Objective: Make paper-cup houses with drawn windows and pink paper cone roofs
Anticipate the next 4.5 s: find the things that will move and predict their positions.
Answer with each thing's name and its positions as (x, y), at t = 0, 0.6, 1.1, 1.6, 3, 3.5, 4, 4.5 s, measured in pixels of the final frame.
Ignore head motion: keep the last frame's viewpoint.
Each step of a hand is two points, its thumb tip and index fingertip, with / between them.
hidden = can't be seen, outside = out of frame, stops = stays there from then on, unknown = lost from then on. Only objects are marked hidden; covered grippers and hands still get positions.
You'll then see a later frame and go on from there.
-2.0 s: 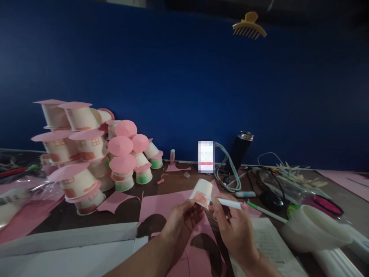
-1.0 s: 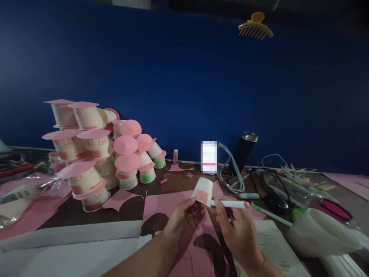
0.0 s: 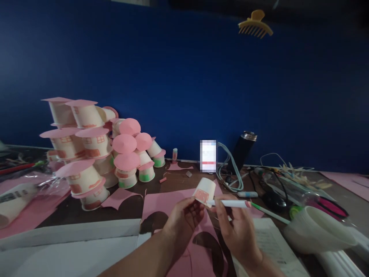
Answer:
left hand: (196, 199)/(197, 199) (197, 199)/(199, 200) (197, 200)/(199, 200) (198, 200)/(199, 201) (199, 201)/(201, 202) (206, 201)/(207, 209) (206, 201)/(208, 209) (207, 201)/(208, 212)

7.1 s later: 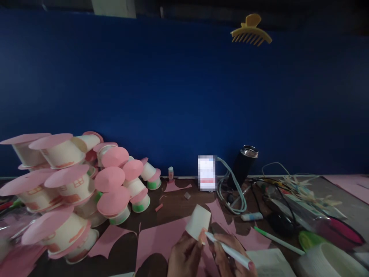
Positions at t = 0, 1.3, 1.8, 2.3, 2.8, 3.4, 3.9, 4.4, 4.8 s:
white paper cup with pink drawn door: (198, 223) (202, 224) (198, 215) (198, 216) (198, 216) (198, 216) (198, 217) stops
left hand: (201, 239)/(203, 258) (204, 239)/(206, 254) (192, 227)/(192, 226) (193, 228)/(194, 229) (193, 229)/(194, 230) (193, 229)/(197, 229) (195, 230)/(200, 234) stops

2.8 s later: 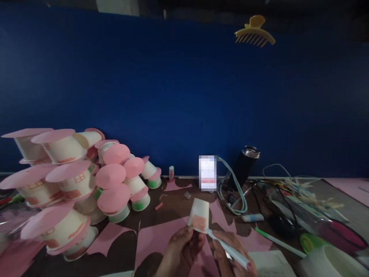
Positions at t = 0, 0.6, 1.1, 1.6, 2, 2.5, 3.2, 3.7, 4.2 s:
white marker with pink tip: (227, 248) (225, 251) (224, 248) (225, 249) (230, 249) (228, 247) (228, 252) (223, 249) (239, 249)
left hand: (193, 228)/(195, 229) (194, 228)/(198, 229) (196, 230)/(201, 234) (197, 230)/(202, 235) (197, 230)/(202, 236) (198, 232)/(204, 239) (196, 231)/(201, 235) (198, 231)/(204, 239) (192, 225)/(192, 225)
right hand: (217, 245)/(213, 236) (214, 246)/(210, 235) (213, 246)/(209, 235) (214, 247)/(209, 235) (218, 245)/(213, 233) (218, 244)/(213, 232) (216, 248)/(211, 239) (212, 248)/(206, 237) (227, 243)/(224, 228)

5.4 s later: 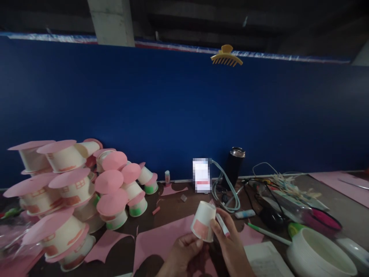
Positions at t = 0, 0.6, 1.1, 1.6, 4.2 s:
white paper cup with pink drawn door: (204, 222) (195, 217) (196, 217) (195, 217) (198, 220)
white marker with pink tip: (221, 222) (224, 238) (222, 236) (218, 239) (212, 243)
left hand: (203, 239)/(206, 242) (195, 230)/(198, 231) (196, 232)/(200, 233) (195, 229)/(200, 233) (201, 240)/(207, 252)
right hand: (212, 219)/(214, 210) (213, 236)/(208, 225) (212, 236)/(207, 230) (210, 240)/(204, 233) (203, 246)/(197, 236)

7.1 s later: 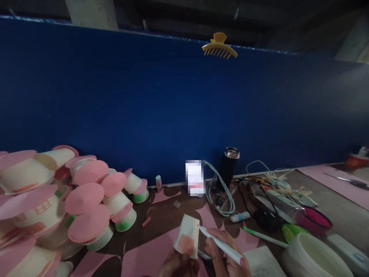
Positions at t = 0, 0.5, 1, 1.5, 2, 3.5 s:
left hand: (188, 253)/(186, 235) (188, 253)/(186, 244) (187, 252)/(186, 246) (189, 253)/(188, 235) (189, 252)/(189, 230) (189, 253)/(190, 237)

